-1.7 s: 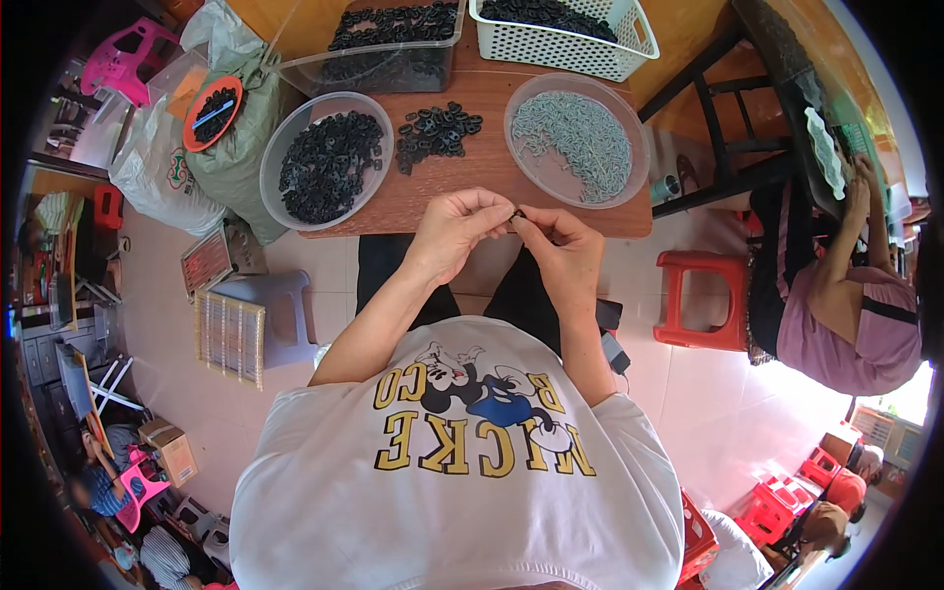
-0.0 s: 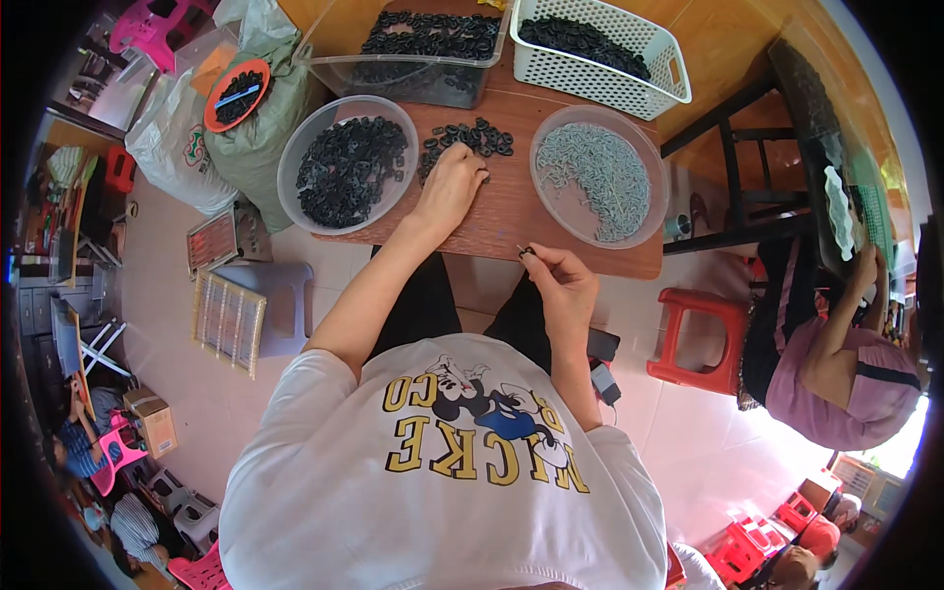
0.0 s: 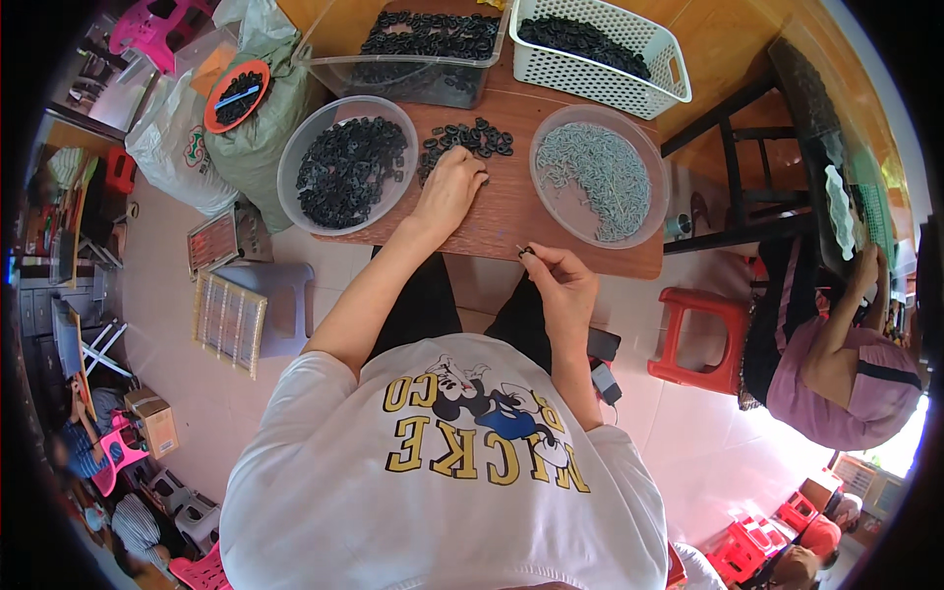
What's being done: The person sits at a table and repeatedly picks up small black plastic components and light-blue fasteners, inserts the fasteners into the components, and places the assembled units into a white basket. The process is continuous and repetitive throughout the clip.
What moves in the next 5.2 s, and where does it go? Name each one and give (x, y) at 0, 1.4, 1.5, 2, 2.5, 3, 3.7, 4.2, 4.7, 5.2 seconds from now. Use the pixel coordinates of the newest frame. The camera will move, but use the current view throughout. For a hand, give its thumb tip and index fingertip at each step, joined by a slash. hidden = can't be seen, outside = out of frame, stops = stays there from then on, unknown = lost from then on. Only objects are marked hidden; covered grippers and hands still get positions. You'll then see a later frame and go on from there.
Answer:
small black plastic insert: (527, 254) (498, 217) (494, 218) (495, 224) (489, 228) (479, 235) (477, 249) (504, 239) hidden hidden
black oval plastic buckle frame: hidden (478, 195) (480, 200) (483, 213) (487, 222) (479, 232) (477, 246) (504, 237) hidden hidden
thin light-blue fastener pin: (519, 248) (491, 211) (489, 212) hidden hidden hidden hidden hidden hidden hidden
left hand: (481, 176)/(481, 165) (465, 195)/(472, 189) (467, 202)/(473, 193) (470, 215)/(475, 205) (477, 230)/(484, 213) (469, 252)/(474, 226) (466, 263)/(473, 238) (494, 233)/(497, 229) (613, 23)/outside (485, 182)/(489, 173)
right hand: (528, 260)/(530, 248) (500, 223)/(502, 216) (497, 223)/(499, 216) (498, 228)/(500, 221) (491, 237)/(493, 209) (483, 246)/(485, 221) (481, 258)/(483, 239) (502, 249)/(507, 229) (482, 221)/(482, 206) (489, 201)/(490, 192)

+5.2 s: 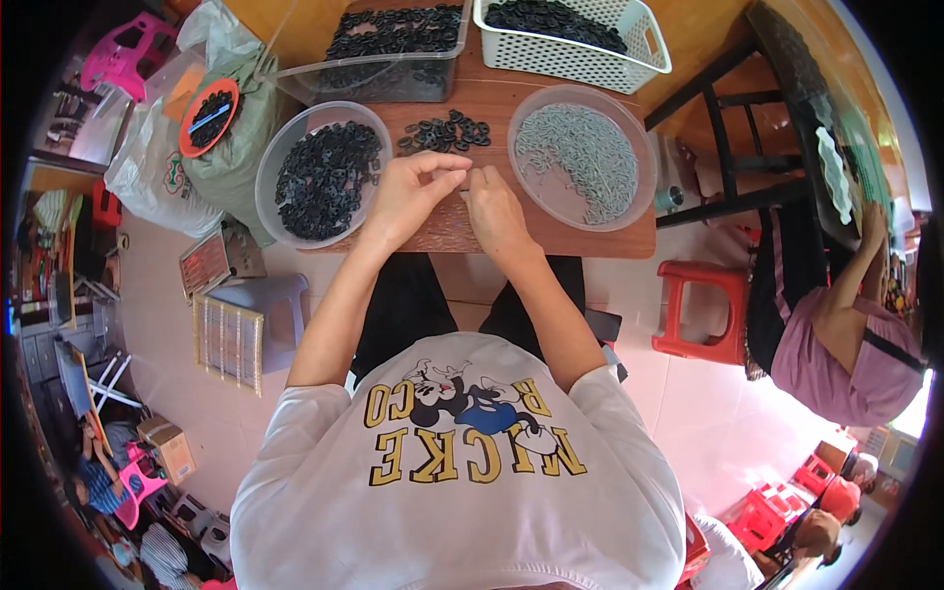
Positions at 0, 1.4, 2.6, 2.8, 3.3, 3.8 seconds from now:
small black plastic insert: hidden (566, 243) (507, 238) (508, 239) (495, 241) (511, 244)
left hand: (461, 177)/(465, 167) (544, 198)/(552, 192) (486, 233)/(486, 220) (486, 235)/(486, 222) (481, 239)/(481, 229) (451, 207)/(448, 195)
right hand: (469, 194)/(470, 185) (567, 244)/(555, 232) (512, 246)/(511, 236) (513, 246)/(512, 238) (498, 247)/(498, 240) (514, 250)/(514, 243)

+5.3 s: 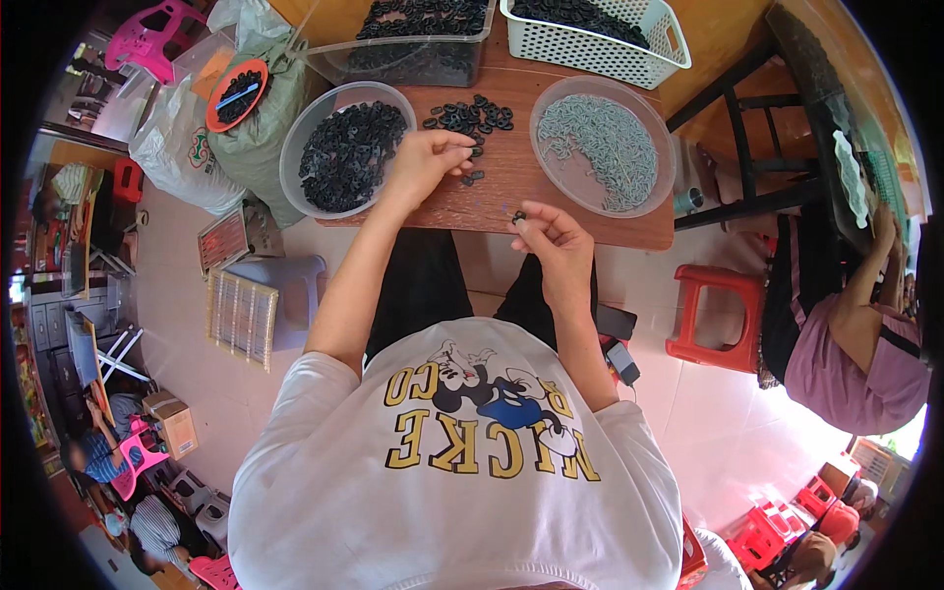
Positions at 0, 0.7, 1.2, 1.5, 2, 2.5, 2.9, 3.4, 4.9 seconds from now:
small black plastic insert: (519, 217) (506, 208) (508, 210) (507, 207) (488, 217) (487, 223) (487, 227) (500, 200) hidden
black oval plastic buckle frame: (475, 150) (498, 190) (508, 201) (507, 204) (488, 215) (487, 221) (486, 225) (500, 199) hidden
small black plastic insert: (478, 174) (478, 174) (478, 174) (478, 174) (478, 174) (478, 174) (478, 174) (478, 174) (546, 272)
left hand: (469, 154)/(472, 143) (483, 193)/(492, 185) (496, 207)/(500, 194) (500, 222)/(503, 197) (479, 234)/(481, 204) (476, 241)/(480, 214) (473, 242)/(479, 218) (489, 198)/(494, 187) (594, 176)/(594, 172)
right hand: (523, 223)/(521, 213) (512, 208)/(511, 206) (516, 211)/(515, 197) (514, 217)/(514, 192) (495, 230)/(495, 202) (492, 235)/(490, 208) (492, 236)/(488, 216) (500, 225)/(503, 199) (546, 275)/(544, 266)

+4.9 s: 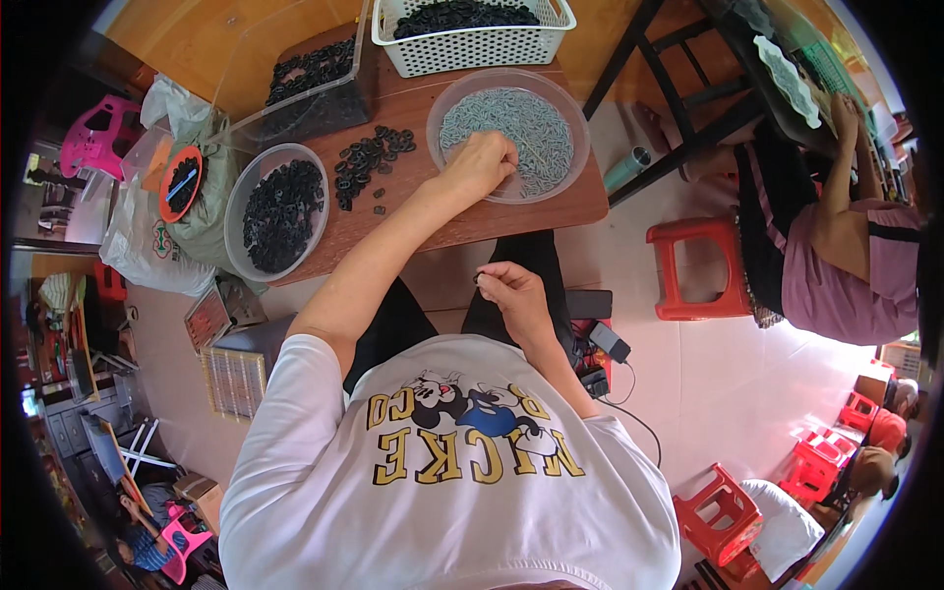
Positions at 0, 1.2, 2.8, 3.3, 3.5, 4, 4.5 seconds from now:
small black plastic insert: (479, 277) (503, 234) (457, 214) (402, 235) (404, 239) (409, 248) (410, 248)
thin light-blue fastener pin: hidden hidden (442, 215) (412, 236) (413, 239) hidden hidden
left hand: (509, 168)/(510, 163) (483, 158)/(486, 154) (423, 217)/(435, 206) (395, 233)/(400, 216) (397, 236)/(401, 219) (405, 249)/(408, 234) (406, 246)/(405, 224)
right hand: (483, 279)/(480, 271) (511, 237)/(505, 226) (473, 217)/(471, 205) (420, 238)/(420, 227) (420, 240)/(420, 230) (422, 250)/(423, 243) (421, 251)/(424, 246)

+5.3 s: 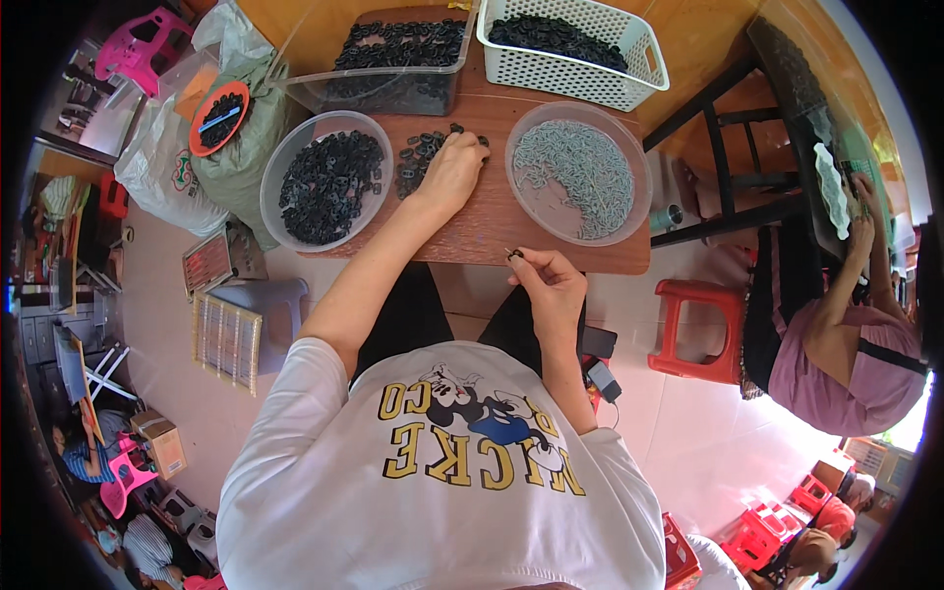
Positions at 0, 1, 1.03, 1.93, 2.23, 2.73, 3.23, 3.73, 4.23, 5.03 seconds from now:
small black plastic insert: (515, 255) (483, 233) (481, 235) (475, 240) (469, 242) (466, 247) (472, 252) (502, 170) hidden hidden
black oval plastic buckle frame: hidden (464, 219) (463, 218) (474, 236) (468, 240) (466, 246) (472, 251) (502, 169) hidden hidden
small black plastic insert: (438, 210) (438, 210) (438, 210) (438, 210) (438, 210) (438, 210) (438, 210) (439, 210) (440, 209) (495, 255)
thin light-blue fastener pin: (509, 251) (479, 224) (478, 226) hidden hidden hidden hidden hidden hidden hidden
left hand: (478, 164)/(485, 152) (450, 223)/(454, 209) (450, 223)/(455, 209) (466, 255)/(468, 230) (464, 260)/(463, 232) (458, 265)/(462, 239) (458, 264)/(464, 243) (493, 170)/(496, 165) (530, 98)/(524, 57) (547, 205)/(551, 196)
right hand: (516, 260)/(518, 254) (488, 238)/(488, 229) (486, 238)/(487, 230) (480, 249)/(483, 220) (475, 254)/(475, 226) (472, 259)/(472, 235) (476, 260)/(476, 241) (501, 258)/(502, 237) (450, 218)/(454, 206) (478, 270)/(474, 266)

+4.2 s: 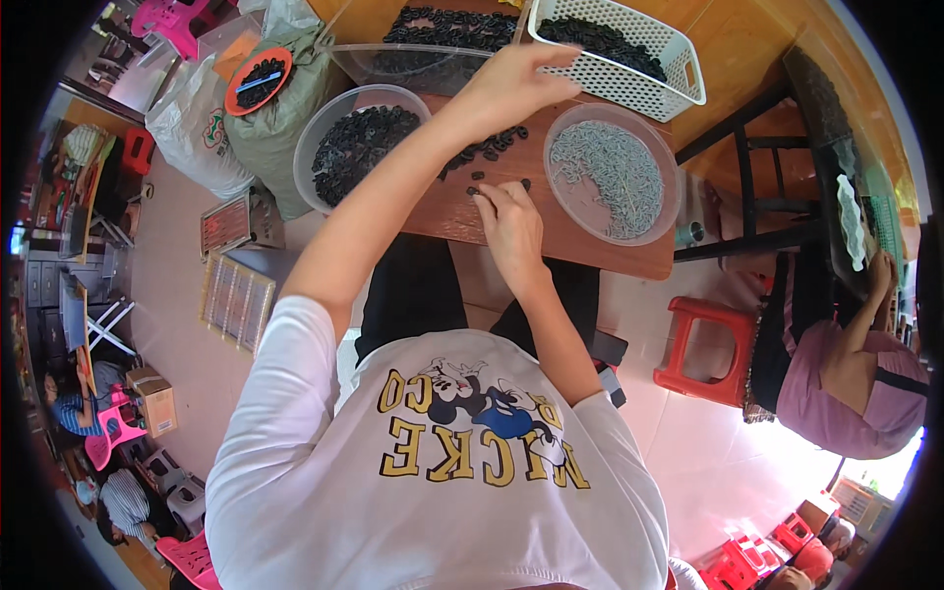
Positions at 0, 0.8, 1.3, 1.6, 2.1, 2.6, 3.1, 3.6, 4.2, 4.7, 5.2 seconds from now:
small black plastic insert: (474, 190) (525, 241) (557, 274) (583, 269) (589, 244) (548, 227) (529, 234) (527, 243) (522, 244) (518, 249) (538, 245)
thin light-blue fastener pin: hidden hidden hidden hidden hidden (538, 226) (525, 235) (524, 243) hidden hidden (534, 237)
left hand: (576, 89)/(572, 52) (578, 198)/(583, 190) (595, 200)/(597, 197) (598, 198)/(599, 197) (563, 198)/(572, 191) (521, 221)/(529, 211) (516, 229)/(521, 215) (512, 235)/(517, 223) (511, 241)/(517, 224) (506, 246)/(511, 225) (514, 190)/(513, 181)
right hand: (482, 200)/(487, 189) (505, 254)/(501, 250) (554, 276)/(554, 270) (583, 272)/(581, 258) (590, 249)/(588, 241) (553, 235)/(554, 218) (536, 241)/(537, 226) (536, 247)/(535, 234) (527, 249)/(529, 239) (521, 253)/(523, 246) (541, 250)/(541, 242)

